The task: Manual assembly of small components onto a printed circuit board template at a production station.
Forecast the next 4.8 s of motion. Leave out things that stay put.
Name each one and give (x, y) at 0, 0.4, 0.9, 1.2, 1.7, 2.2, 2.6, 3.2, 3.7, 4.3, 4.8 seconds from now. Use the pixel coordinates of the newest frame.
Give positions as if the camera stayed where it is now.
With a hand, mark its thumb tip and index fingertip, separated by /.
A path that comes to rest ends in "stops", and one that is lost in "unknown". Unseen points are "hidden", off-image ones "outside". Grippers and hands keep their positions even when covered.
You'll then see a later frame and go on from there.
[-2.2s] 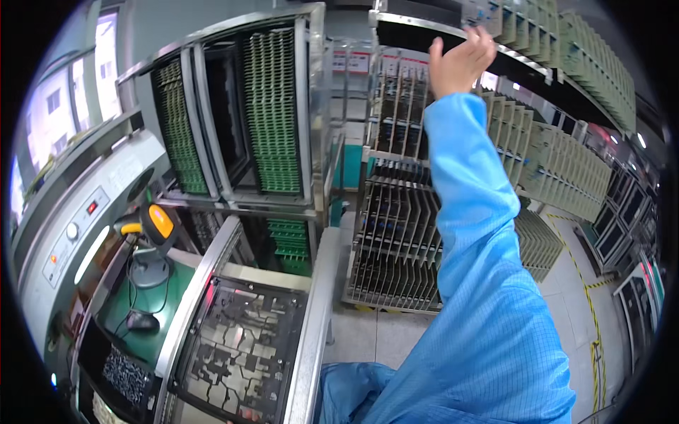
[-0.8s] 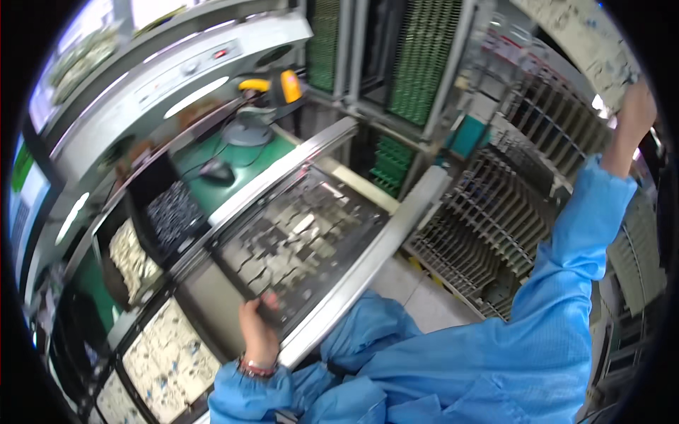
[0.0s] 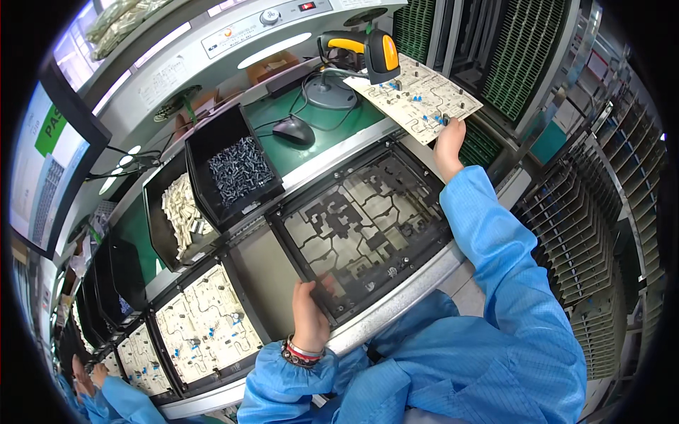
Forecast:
cream printed circuit board: (416, 98) (416, 104) (467, 140) (425, 193) (402, 202) (387, 213) (382, 215) (373, 225) stops
black board carrier frame: (361, 228) (360, 226) (367, 228) (333, 245) (375, 225) stops
left hand: (310, 283)/(320, 274) (313, 284)/(315, 271) (320, 276)/(324, 265) (334, 270)/(338, 255) (331, 278)/(306, 254) (364, 288)/(358, 270) (365, 292)/(354, 269) (349, 299)/(350, 273) (348, 291)/(336, 275) (304, 217)/(309, 199) (306, 220)/(309, 210)
right hand: (452, 117)/(447, 112) (458, 123)/(452, 116) (529, 182)/(519, 169) (500, 168)/(492, 161) (446, 149)/(437, 150) (438, 163)/(429, 157) (451, 189)/(438, 180) (413, 248)/(403, 240) (465, 213)/(451, 197) (455, 191)/(448, 190) (353, 168)/(352, 163)

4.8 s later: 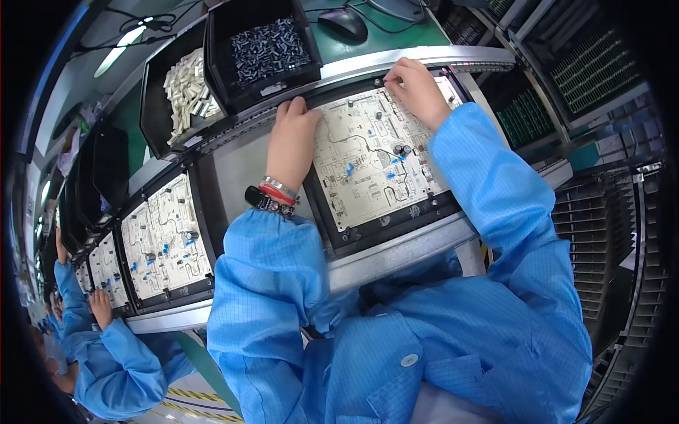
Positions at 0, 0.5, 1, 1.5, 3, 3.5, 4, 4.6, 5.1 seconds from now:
small white connector: hidden hidden hidden hidden (318, 150) (354, 144) (387, 144) hidden hidden
left hand: (310, 127)/(318, 115) (304, 138)/(315, 120) (306, 145)/(312, 131) (225, 116)/(228, 110) (319, 160)/(321, 141) (354, 155)/(351, 134) (382, 160)/(383, 131) (390, 158)/(387, 150) (346, 130)/(345, 123)
right hand: (388, 83)/(388, 77) (454, 74)/(455, 69) (438, 80)/(447, 77) (268, 84)/(270, 79) (380, 203)/(374, 201) (422, 105)/(414, 97) (433, 97)/(431, 88) (416, 85)/(410, 79) (300, 72)/(289, 57)

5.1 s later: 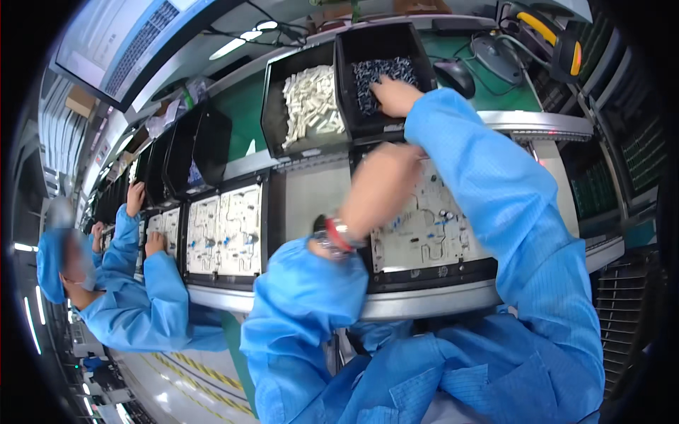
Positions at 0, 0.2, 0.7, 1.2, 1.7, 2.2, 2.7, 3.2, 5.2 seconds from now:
small white connector: hidden hidden hidden (338, 115) (420, 179) (453, 179) hidden hidden hidden
small black capacitor: hidden hidden hidden (456, 162) (478, 231) (466, 232) (453, 233) stops
left hand: (417, 168)/(417, 162) (309, 83)/(311, 68) (320, 112)/(316, 113) (325, 106)/(336, 109) (412, 178)/(417, 168) (447, 185)/(448, 173) (494, 196)/(496, 176) (488, 195)/(495, 179) (476, 201)/(509, 163)
right hand: (383, 106)/(375, 90) (387, 100)/(386, 99) (378, 76)/(379, 78) (473, 177)/(461, 164) (490, 234)/(487, 231) (484, 241)/(479, 229) (551, 152)/(546, 140) (561, 164)/(560, 154) unknown

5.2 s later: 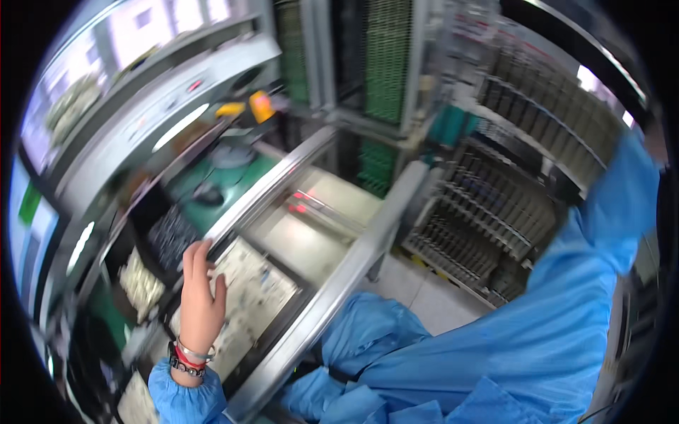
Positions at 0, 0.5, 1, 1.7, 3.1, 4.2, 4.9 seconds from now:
cream printed circuit board: (242, 302) (242, 302) (242, 302) (242, 302) hidden (211, 321) (191, 362)
black board carrier frame: (244, 307) (244, 307) (244, 307) (244, 307) hidden (213, 323) (192, 363)
cream printed circuit board: hidden (372, 100) (295, 135) (362, 129) (255, 305) (338, 223) (320, 228)
black board carrier frame: outside outside outside (237, 397) (264, 307) (344, 227) (324, 233)
left hand: (219, 281)/(211, 243) outside outside outside (200, 265)/(195, 285) (258, 296)/(247, 285) (249, 295)/(233, 285)

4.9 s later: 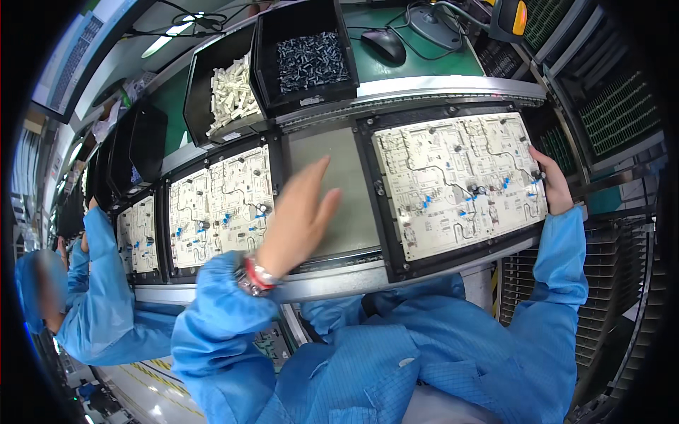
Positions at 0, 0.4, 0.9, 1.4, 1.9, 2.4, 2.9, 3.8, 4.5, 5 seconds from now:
cream printed circuit board: (463, 182) (461, 175) (456, 176) (456, 175) (458, 172) (454, 172) (447, 176) stops
black board carrier frame: (459, 187) (457, 180) (453, 182) (454, 180) (457, 177) (452, 177) (447, 182) stops
left hand: (339, 199)/(329, 173) (392, 195)/(377, 173) (388, 199)/(371, 175) (394, 198)/(374, 176) (395, 203)/(375, 173) (397, 206)/(377, 178) (389, 214)/(363, 165) (386, 242)/(389, 228) (361, 130)/(363, 112) (365, 132)/(375, 111)
right hand: (532, 149)/(518, 148) (525, 146)/(511, 149) (521, 143)/(507, 146) (524, 142)/(521, 135) (525, 148)/(522, 139) (521, 144)/(521, 130) (507, 180)/(506, 151) (526, 201)/(520, 188) (534, 199)/(528, 190) (450, 111)/(447, 103)

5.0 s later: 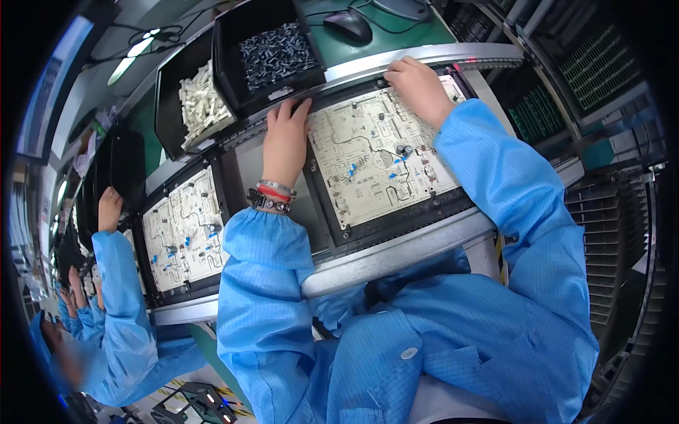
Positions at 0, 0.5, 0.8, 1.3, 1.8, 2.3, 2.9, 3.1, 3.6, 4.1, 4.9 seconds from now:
stack of black carrier frames: hidden outside outside outside outside outside outside outside outside outside (284, 360)
small black capacitor: hidden hidden hidden hidden hidden hidden hidden hidden (325, 90) (348, 184) (355, 196)
left hand: (302, 124)/(308, 101) (327, 94)/(328, 89) (325, 98)/(324, 92) (321, 120)/(315, 106) (215, 402)/(196, 401) outside outside outside outside outside (256, 241)/(254, 224)
right hand: (391, 84)/(386, 77) (442, 51)/(443, 42) (456, 53)/(456, 46) (418, 48)/(413, 35) (291, 56)/(279, 50) outside outside outside (330, 87)/(321, 78) (357, 185)/(349, 179) (373, 202)/(360, 198)

